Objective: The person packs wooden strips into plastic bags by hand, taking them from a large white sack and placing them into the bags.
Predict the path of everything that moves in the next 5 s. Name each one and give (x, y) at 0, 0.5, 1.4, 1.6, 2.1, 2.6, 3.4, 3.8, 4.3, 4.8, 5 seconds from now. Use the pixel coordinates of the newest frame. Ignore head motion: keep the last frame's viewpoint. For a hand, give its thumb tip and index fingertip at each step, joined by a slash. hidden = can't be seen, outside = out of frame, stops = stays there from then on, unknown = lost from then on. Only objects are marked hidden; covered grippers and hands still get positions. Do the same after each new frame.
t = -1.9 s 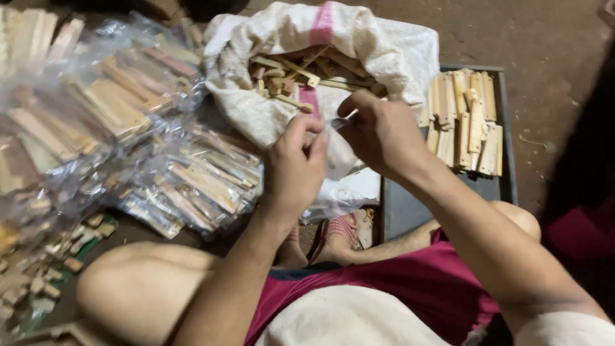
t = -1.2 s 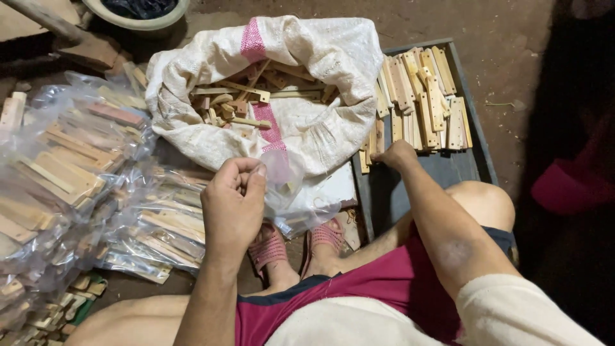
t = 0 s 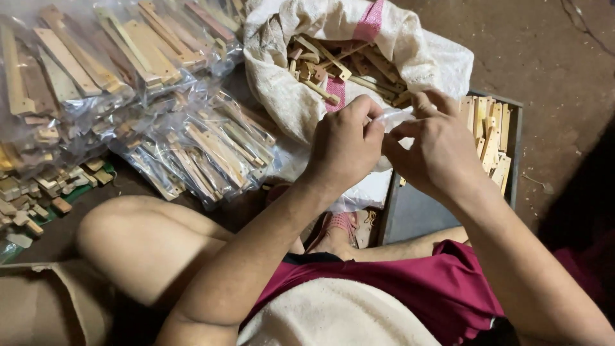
clear plastic bag: (386, 135) (357, 155) (308, 152) (311, 144) (313, 144) (317, 144) (333, 143) (331, 144) (336, 152) (327, 145) (324, 142)
narrow wooden stick: hidden hidden hidden hidden hidden (381, 125) (362, 139) hidden hidden hidden hidden
pale wooden stick with block end: hidden hidden hidden hidden hidden (385, 101) (366, 97) (366, 97) (366, 97) (371, 113) (369, 109)
left hand: (375, 124)/(376, 122) (356, 140)/(349, 132) (286, 149)/(285, 140) (286, 144)/(286, 134) (291, 140)/(292, 133) (299, 135)/(301, 131) (321, 131)/(322, 129) (322, 131)/(324, 128) (323, 141)/(327, 135) (311, 136)/(312, 133) (305, 133)/(307, 130)
right hand: (393, 143)/(395, 143) (363, 147)/(363, 135) (420, 94)/(413, 88) (412, 94)/(425, 100) (415, 99)/(421, 104) (378, 120)/(377, 127) (390, 151)/(382, 136) (333, 135)/(341, 123) (348, 130)/(348, 127) (354, 142)/(363, 152) (385, 123)/(387, 133)

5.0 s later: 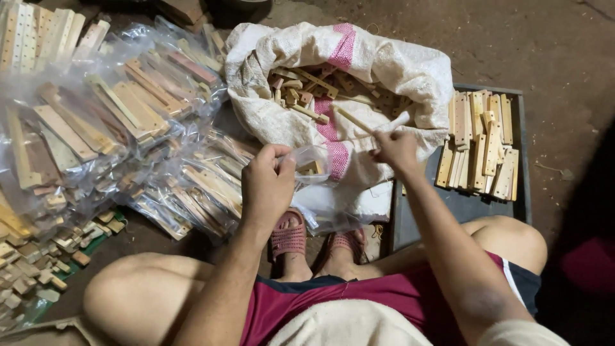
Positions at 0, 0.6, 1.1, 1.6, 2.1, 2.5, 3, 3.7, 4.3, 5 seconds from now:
clear plastic bag: (310, 165) (302, 167) (292, 164) (319, 155) (367, 134) (319, 152) (276, 200) (218, 152) (134, 242) (193, 182)
pale wooden stick with block end: (357, 122) (341, 147) hidden hidden hidden hidden hidden hidden hidden hidden
left hand: (291, 160)/(293, 156) (311, 146)/(313, 148) (310, 143)/(315, 141) (307, 118)/(291, 104) (326, 175)/(316, 166) (312, 189)/(305, 171) (306, 198)/(296, 181) (306, 163)/(306, 157) (226, 107)/(222, 115) (241, 173)/(229, 177)
right hand: (375, 133)/(381, 142) (368, 149)/(365, 136) (342, 141)/(336, 132) (309, 169)/(310, 153) (370, 93)/(363, 115) (424, 46)/(431, 27) (381, 116)/(384, 77) (326, 139)/(342, 87) (278, 220)/(293, 214) (250, 195)/(258, 184)

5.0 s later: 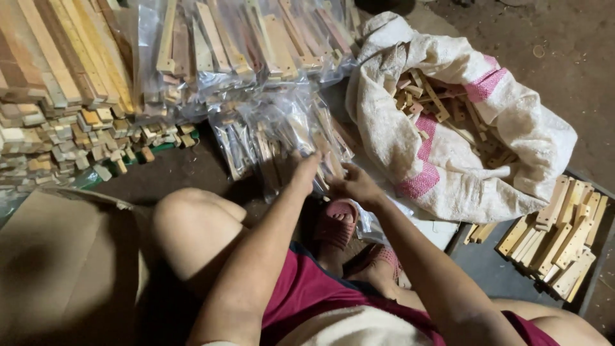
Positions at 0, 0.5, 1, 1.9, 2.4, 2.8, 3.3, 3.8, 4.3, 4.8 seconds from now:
clear plastic bag: hidden hidden (388, 210) (433, 221) (442, 195) (440, 201) (447, 194) (462, 209) (460, 223) (483, 229)
left hand: (321, 150)/(305, 148) (306, 146)/(295, 143) (385, 153)/(368, 159) (403, 179)/(393, 229) (457, 147)/(453, 143) (458, 191)/(448, 187) (412, 168)/(392, 185) (484, 210)/(455, 199) (468, 226)/(464, 220) (482, 214)/(484, 211)
right hand: (327, 176)/(334, 168) (324, 162)/(329, 147) (404, 197)/(402, 191) (452, 197)/(456, 197) (416, 243)/(435, 217) (449, 222)/(458, 198) (553, 182)/(541, 209) (447, 239)/(452, 240) (480, 211)/(484, 210) (509, 212)/(532, 190)

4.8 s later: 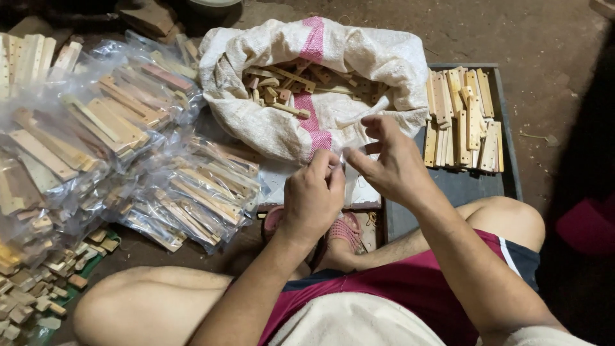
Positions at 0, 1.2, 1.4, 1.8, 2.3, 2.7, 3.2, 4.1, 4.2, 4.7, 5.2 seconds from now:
clear plastic bag: (346, 178) (349, 170) (358, 164) (370, 170) (373, 157) (377, 147) (369, 158) (365, 153) (366, 152) (359, 155) (355, 148)
flat wooden strip with holes: hidden (411, 156) (448, 148) (424, 140) hidden hidden hidden hidden hidden hidden hidden
flat wooden strip with holes: hidden hidden hidden hidden hidden hidden (444, 146) (473, 129) (467, 120) (387, 146) hidden
left hand: (337, 167)/(337, 164) (343, 145)/(344, 142) (356, 143)/(355, 142) (362, 140)/(363, 139) (369, 131)/(368, 128) (368, 142)/(367, 138) (362, 138)/(364, 136) (352, 135)/(350, 132) (352, 133)/(350, 133) (347, 130)/(345, 134) (352, 130)/(353, 128)
right hand: (351, 154)/(363, 124) (413, 169)/(419, 175) (461, 149)/(458, 151) (472, 125)/(469, 127) (377, 157)/(382, 164) (394, 129)/(392, 121) (437, 158)/(438, 157) (501, 135)/(499, 140) (514, 124)/(508, 122) (417, 138)/(420, 138) (366, 150)/(368, 149)

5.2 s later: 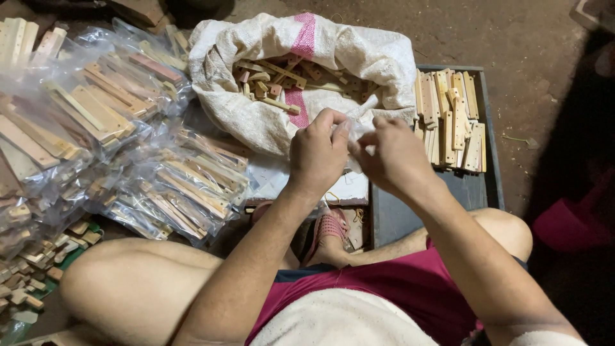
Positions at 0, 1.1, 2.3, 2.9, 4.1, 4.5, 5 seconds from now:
clear plastic bag: (350, 144) (382, 119) (364, 143) (391, 144) (329, 161) (341, 158) (344, 168)
flat wooden strip with holes: hidden (342, 126) (327, 166) hidden hidden hidden hidden
flat wooden strip with holes: hidden (344, 122) (329, 164) hidden hidden hidden hidden
left hand: (348, 126)/(348, 124) (317, 115)/(329, 104) (283, 124)/(288, 129) (381, 139)/(377, 119) (321, 139)/(324, 138) (333, 138)/(336, 135) (339, 156)/(340, 151)
right hand: (361, 147)/(362, 146) (449, 113)/(444, 107) (439, 103)/(428, 111) (393, 123)/(391, 126) (384, 144)/(380, 147) (345, 158)/(361, 131) (359, 150)/(352, 145)

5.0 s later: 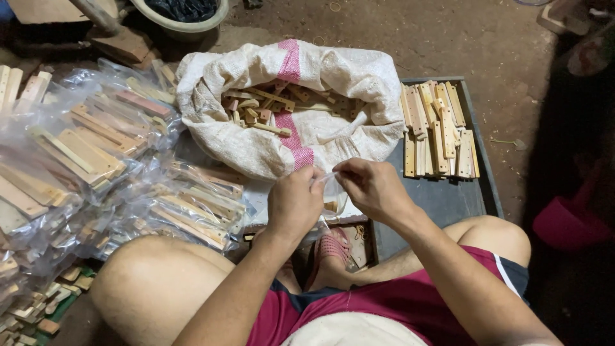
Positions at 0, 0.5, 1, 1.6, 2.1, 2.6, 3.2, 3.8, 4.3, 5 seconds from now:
clear plastic bag: (331, 195) (324, 184) (320, 191) (315, 179) (311, 178) (309, 182) (314, 182) (304, 179) (302, 186) (301, 193)
thin wooden stick with block end: hidden hidden (320, 108) (321, 114) (350, 91) (343, 170) hidden hidden hidden hidden
thin wooden stick: hidden hidden hidden hidden hidden hidden hidden hidden (243, 100) (280, 102)
left hand: (324, 184)/(325, 178) (313, 179)/(312, 177) (311, 176)/(314, 171) (302, 165)/(308, 158) (298, 162)/(301, 158) (300, 165)/(302, 169) (307, 170)/(310, 168) (293, 176)/(296, 169) (290, 181)/(295, 180) (284, 182)/(290, 181)
right hand: (343, 177)/(336, 172) (329, 165)/(325, 162) (347, 108)/(346, 105) (342, 129)/(342, 120) (386, 107)/(397, 95) (388, 180)/(386, 160) (312, 189)/(320, 184) (318, 162)/(306, 154) (239, 109)/(241, 104) (286, 96)/(298, 95)

